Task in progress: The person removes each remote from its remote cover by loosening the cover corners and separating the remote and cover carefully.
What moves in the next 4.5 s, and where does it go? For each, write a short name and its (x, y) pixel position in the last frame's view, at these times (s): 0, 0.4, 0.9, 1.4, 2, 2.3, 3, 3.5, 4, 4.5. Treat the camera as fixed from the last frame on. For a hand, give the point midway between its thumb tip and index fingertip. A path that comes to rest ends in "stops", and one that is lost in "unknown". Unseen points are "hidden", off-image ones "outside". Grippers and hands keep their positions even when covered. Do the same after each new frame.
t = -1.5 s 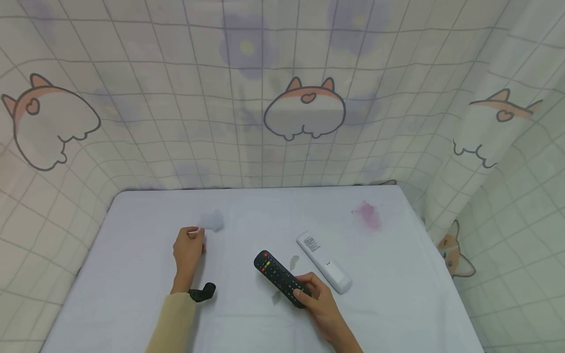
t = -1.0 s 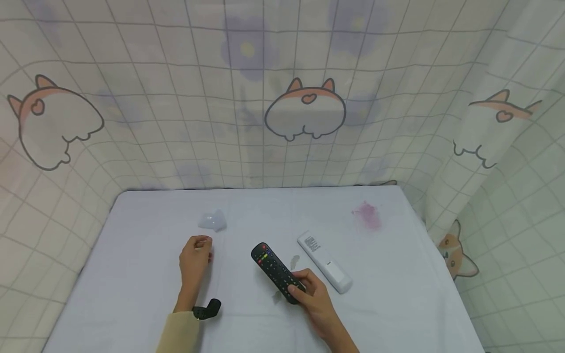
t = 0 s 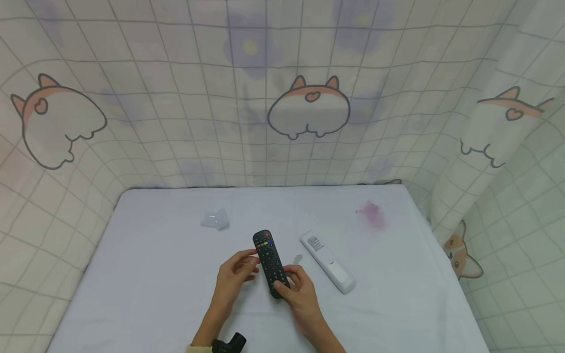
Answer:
black remote control: (272, 264) (264, 265) (251, 262) (236, 259) (223, 258) stops
left hand: (257, 252) (258, 254) (246, 250) (231, 249) (219, 249) stops
right hand: (277, 270) (270, 270) (260, 265) (245, 261) (232, 259) (228, 260) (227, 261) (227, 261) (230, 262) (244, 260)

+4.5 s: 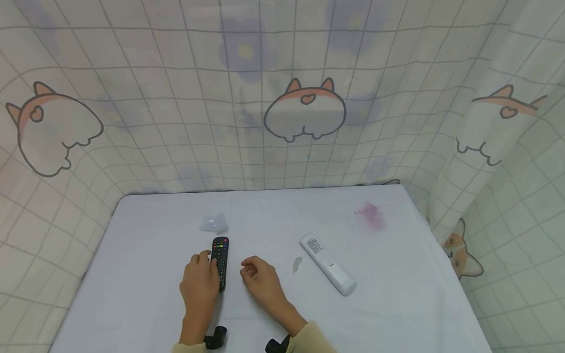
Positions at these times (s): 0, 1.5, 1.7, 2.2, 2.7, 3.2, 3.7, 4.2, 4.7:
white remote control: (328, 264) (328, 264) (326, 263) (328, 263) (327, 263) (323, 259) (309, 258) (301, 265) (298, 268)
clear remote cover sleeve: (328, 264) (328, 264) (326, 263) (328, 263) (327, 263) (323, 259) (309, 258) (301, 265) (298, 268)
left hand: (215, 253) (297, 236) (300, 236) (302, 236) (302, 237) (294, 240) (300, 244) (302, 259) (297, 260)
right hand: (243, 264) (316, 260) (321, 260) (329, 264) (331, 266) (333, 262) (321, 261) (313, 265) (312, 260)

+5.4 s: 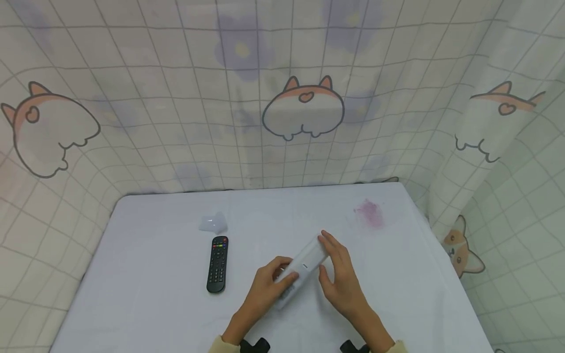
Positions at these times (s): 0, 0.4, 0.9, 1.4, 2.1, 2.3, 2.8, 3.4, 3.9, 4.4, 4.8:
white remote control: (300, 271) (302, 276) (297, 289) (295, 289) (298, 292) (298, 292) (298, 293) (298, 294) (298, 298) stops
clear remote cover sleeve: (300, 271) (302, 276) (297, 289) (295, 289) (298, 292) (298, 292) (298, 293) (298, 294) (298, 298) stops
left hand: (297, 263) (298, 270) (298, 268) (298, 268) (301, 269) (300, 270) (301, 272) (299, 272) (299, 277) stops
right hand: (319, 248) (316, 243) (306, 252) (305, 252) (311, 248) (311, 247) (315, 246) (317, 246) (319, 247) (317, 248) (315, 252)

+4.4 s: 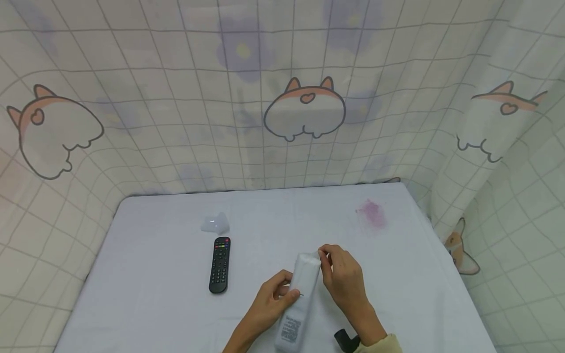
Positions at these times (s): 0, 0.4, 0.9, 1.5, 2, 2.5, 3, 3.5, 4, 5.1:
white remote control: (298, 301) (298, 301) (298, 303) (299, 301) (298, 294) (299, 288) (299, 286) (296, 288) stops
clear remote cover sleeve: (298, 301) (298, 301) (298, 303) (299, 301) (298, 294) (299, 288) (299, 286) (296, 288) stops
left hand: (299, 280) (299, 280) (300, 281) (299, 278) (298, 274) (300, 270) (291, 262) stops
right hand: (319, 249) (317, 253) (314, 256) (312, 256) (311, 253) (307, 256) (304, 258) (299, 261) (297, 263) (295, 264)

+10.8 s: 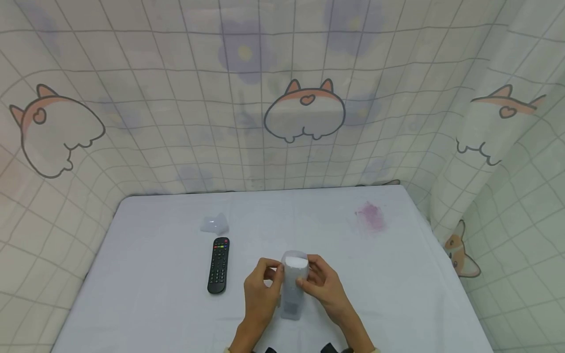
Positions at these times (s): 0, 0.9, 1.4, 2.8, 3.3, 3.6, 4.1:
white remote control: (293, 286) (291, 275) (292, 275) (291, 277) stops
clear remote cover sleeve: (292, 286) (291, 275) (291, 275) (290, 277) (290, 280) (290, 281) (290, 286)
left hand: (282, 262) (281, 249) (281, 251) (280, 259) (279, 263) (279, 266) (279, 273)
right hand: (296, 266) (296, 257) (301, 252) (299, 261) (300, 266) (300, 269) (300, 275)

